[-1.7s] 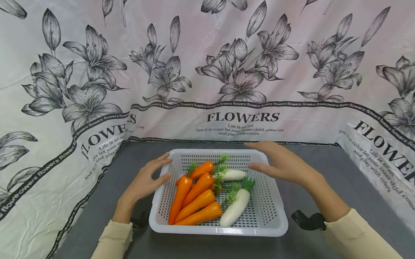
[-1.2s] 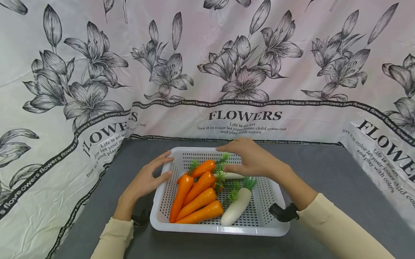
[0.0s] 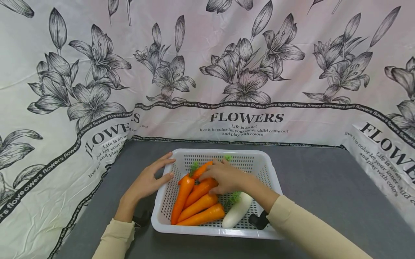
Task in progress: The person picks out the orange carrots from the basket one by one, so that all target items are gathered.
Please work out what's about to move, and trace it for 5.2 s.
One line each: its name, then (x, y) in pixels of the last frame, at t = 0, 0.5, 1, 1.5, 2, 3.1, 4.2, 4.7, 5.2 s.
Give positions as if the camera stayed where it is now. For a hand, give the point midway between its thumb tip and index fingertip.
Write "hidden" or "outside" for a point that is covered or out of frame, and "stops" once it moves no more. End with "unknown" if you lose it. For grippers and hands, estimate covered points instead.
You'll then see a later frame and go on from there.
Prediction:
orange carrot with green leaves: (202, 190) (202, 192) (209, 186) (234, 164) (265, 145) (285, 162) (279, 162) stops
right hand: (207, 186) (207, 190) (216, 183) (242, 164) (272, 148) (290, 165) (282, 163) (283, 162) (276, 147)

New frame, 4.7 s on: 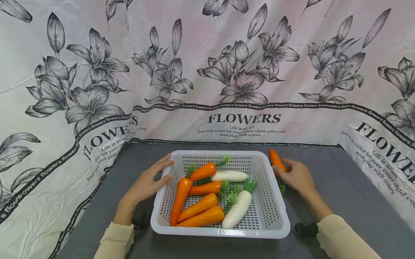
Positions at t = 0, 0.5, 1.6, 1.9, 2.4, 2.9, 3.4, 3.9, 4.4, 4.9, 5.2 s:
orange carrot with green leaves: (203, 172) (203, 172) (203, 172) (203, 173) (204, 175) (204, 177) (205, 175) (207, 164) (209, 153) (208, 153) (211, 142)
right hand: (281, 162) (273, 147) (211, 165) (208, 170) (209, 173) (209, 177) (212, 173) (214, 160) (216, 155) (216, 155) (219, 145)

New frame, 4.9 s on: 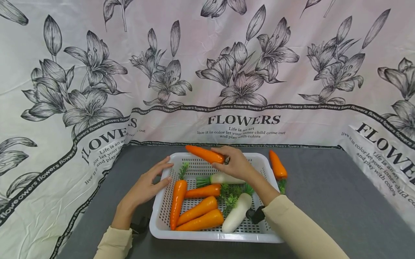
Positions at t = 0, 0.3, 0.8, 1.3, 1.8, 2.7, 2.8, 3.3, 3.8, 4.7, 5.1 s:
orange carrot with green leaves: (207, 155) (210, 144) (244, 123) (285, 131) (295, 155) (292, 165) stops
right hand: (215, 157) (219, 147) (251, 128) (290, 134) (300, 156) (297, 168) (297, 168) (297, 168) (299, 166) (265, 132) (241, 138)

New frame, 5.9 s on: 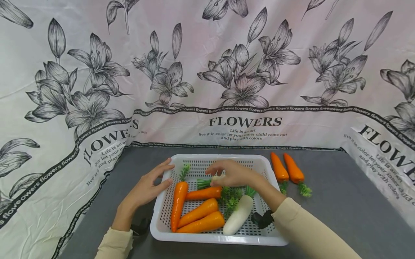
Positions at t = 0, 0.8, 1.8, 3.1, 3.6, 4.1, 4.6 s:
orange carrot with green leaves: (206, 193) (205, 193) (207, 198) (208, 193) (210, 188) (209, 180) (219, 164)
right hand: (212, 178) (213, 192) (215, 197) (214, 191) (216, 185) (216, 179) (226, 165)

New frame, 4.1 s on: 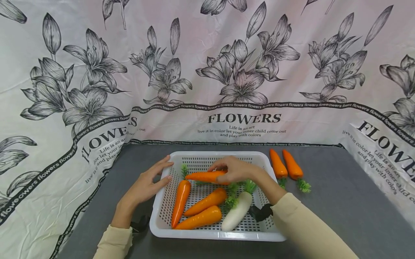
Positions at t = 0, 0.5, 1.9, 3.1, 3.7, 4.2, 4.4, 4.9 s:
orange carrot with green leaves: (208, 177) (219, 162) (286, 150) (308, 165) (302, 164) (301, 165) stops
right hand: (215, 177) (225, 162) (287, 147) (309, 166) (303, 164) (307, 162) (307, 157) (287, 142)

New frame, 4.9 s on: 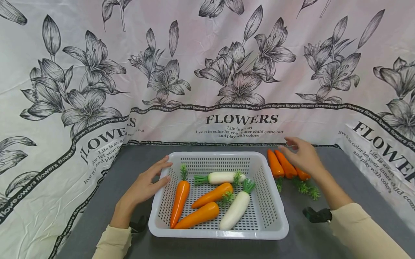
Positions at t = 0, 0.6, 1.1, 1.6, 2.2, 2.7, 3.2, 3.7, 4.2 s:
right hand: (283, 142) (253, 140) (233, 152) (217, 170) (220, 189) (222, 192) (226, 195) (224, 194) (222, 191)

